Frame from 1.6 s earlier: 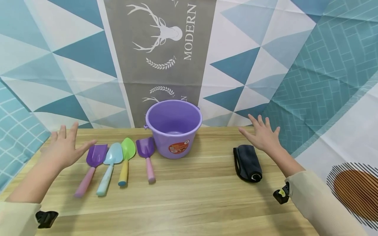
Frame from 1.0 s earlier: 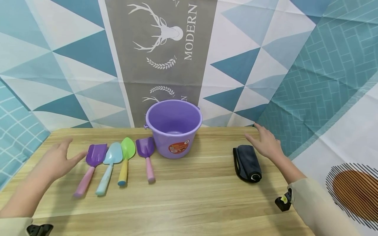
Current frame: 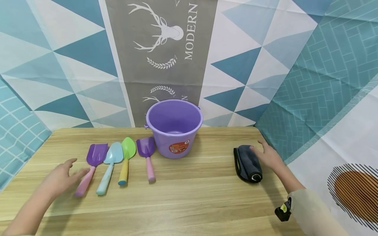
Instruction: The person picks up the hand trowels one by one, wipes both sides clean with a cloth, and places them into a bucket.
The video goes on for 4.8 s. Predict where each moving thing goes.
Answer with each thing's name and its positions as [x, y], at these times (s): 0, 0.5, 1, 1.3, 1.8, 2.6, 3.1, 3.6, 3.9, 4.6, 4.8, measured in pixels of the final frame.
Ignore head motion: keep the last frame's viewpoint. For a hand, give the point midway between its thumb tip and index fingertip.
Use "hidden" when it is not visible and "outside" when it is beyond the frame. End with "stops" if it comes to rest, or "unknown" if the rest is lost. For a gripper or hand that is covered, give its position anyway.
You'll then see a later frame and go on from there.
dark gray folded cloth: [247, 164] [247, 164] [247, 164] [247, 164] [248, 164] [246, 163] [245, 162] [245, 161] [245, 160] [244, 158] [245, 156]
left hand: [75, 164] [77, 169] [78, 172] [81, 172] [84, 174] [84, 175] [82, 176] [81, 175] [79, 172] stops
right hand: [254, 144] [253, 149] [252, 152] [252, 154] [251, 156] [248, 158] [244, 157] [241, 155] [242, 153] [241, 149] [241, 148]

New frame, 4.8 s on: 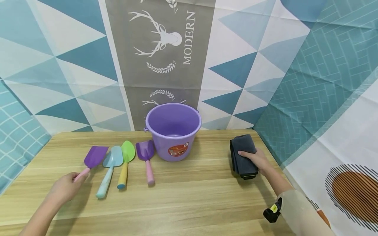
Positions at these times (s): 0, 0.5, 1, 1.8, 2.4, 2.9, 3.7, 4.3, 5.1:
purple trowel with pink handle: [89, 167] [100, 167] [111, 168] [129, 174] [137, 176] [143, 177] [153, 180] [160, 180] [167, 180]
dark gray folded cloth: [243, 157] [241, 156] [240, 155] [235, 152] [231, 152] [228, 153] [218, 155] [210, 157] [205, 160]
left hand: [76, 174] [86, 174] [98, 176] [116, 184] [124, 186] [129, 187] [141, 188] [148, 188] [155, 189]
right hand: [240, 150] [238, 148] [236, 146] [231, 146] [226, 147] [222, 149] [213, 154] [208, 157] [202, 160]

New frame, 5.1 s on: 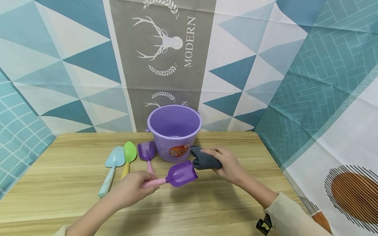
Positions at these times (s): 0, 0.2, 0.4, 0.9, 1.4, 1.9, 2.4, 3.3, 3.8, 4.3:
dark gray folded cloth: [205, 160] [203, 160] [201, 162] [197, 165] [193, 167] [193, 170] [194, 172] [202, 167] [195, 172] [197, 169]
right hand: [202, 160] [200, 160] [198, 161] [194, 165] [190, 168] [186, 172] [185, 172] [194, 169] [187, 174] [189, 171]

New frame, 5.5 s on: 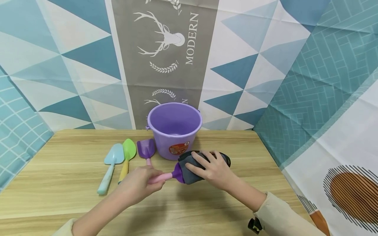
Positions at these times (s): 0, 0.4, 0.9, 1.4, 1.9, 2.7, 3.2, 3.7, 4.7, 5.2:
purple trowel with pink handle: [174, 174] [170, 175] [173, 175] [172, 175] [170, 173] [169, 167] [171, 165] [172, 163] [177, 158] [177, 158]
dark gray folded cloth: [197, 168] [202, 163] [196, 167] [200, 166] [205, 159] [209, 157] [208, 161] [208, 160] [201, 167] [206, 158]
left hand: [159, 181] [156, 181] [159, 182] [157, 181] [156, 180] [155, 177] [157, 175] [159, 172] [166, 168] [166, 169]
right hand: [188, 167] [193, 164] [186, 167] [189, 167] [197, 159] [203, 152] [203, 151] [204, 151] [196, 155] [205, 149]

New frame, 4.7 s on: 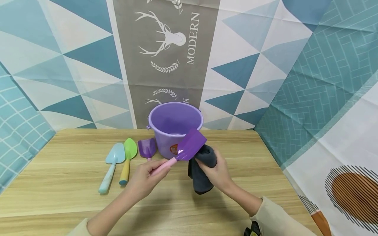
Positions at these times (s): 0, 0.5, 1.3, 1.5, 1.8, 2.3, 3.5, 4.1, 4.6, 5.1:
purple trowel with pink handle: [178, 158] [178, 158] [178, 157] [177, 158] [181, 162] [182, 161] [185, 165] [184, 169] [187, 170] [186, 170]
dark gray folded cloth: [201, 167] [207, 158] [201, 168] [206, 160] [209, 158] [202, 170] [204, 171] [212, 166] [206, 176] [203, 178]
left hand: [167, 168] [167, 168] [167, 167] [166, 168] [169, 172] [171, 171] [173, 174] [170, 178] [172, 179] [173, 179]
right hand: [197, 155] [206, 149] [198, 162] [204, 152] [204, 147] [197, 157] [199, 159] [206, 152] [203, 158] [198, 164]

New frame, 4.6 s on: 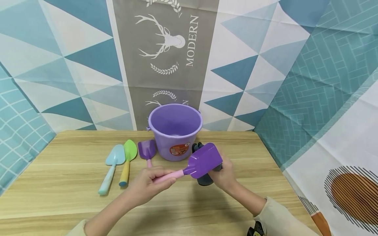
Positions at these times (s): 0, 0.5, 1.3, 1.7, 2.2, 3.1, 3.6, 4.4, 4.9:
purple trowel with pink handle: [186, 171] [186, 171] [175, 157] [172, 154] [168, 149] [163, 144] [162, 140] [161, 135] [161, 133]
dark gray folded cloth: [205, 176] [202, 178] [199, 170] [198, 170] [199, 170] stops
left hand: [172, 179] [172, 179] [160, 169] [156, 166] [153, 160] [146, 155] [145, 150] [141, 145] [142, 140]
right hand: [203, 159] [197, 165] [191, 167] [192, 168] [192, 170] stops

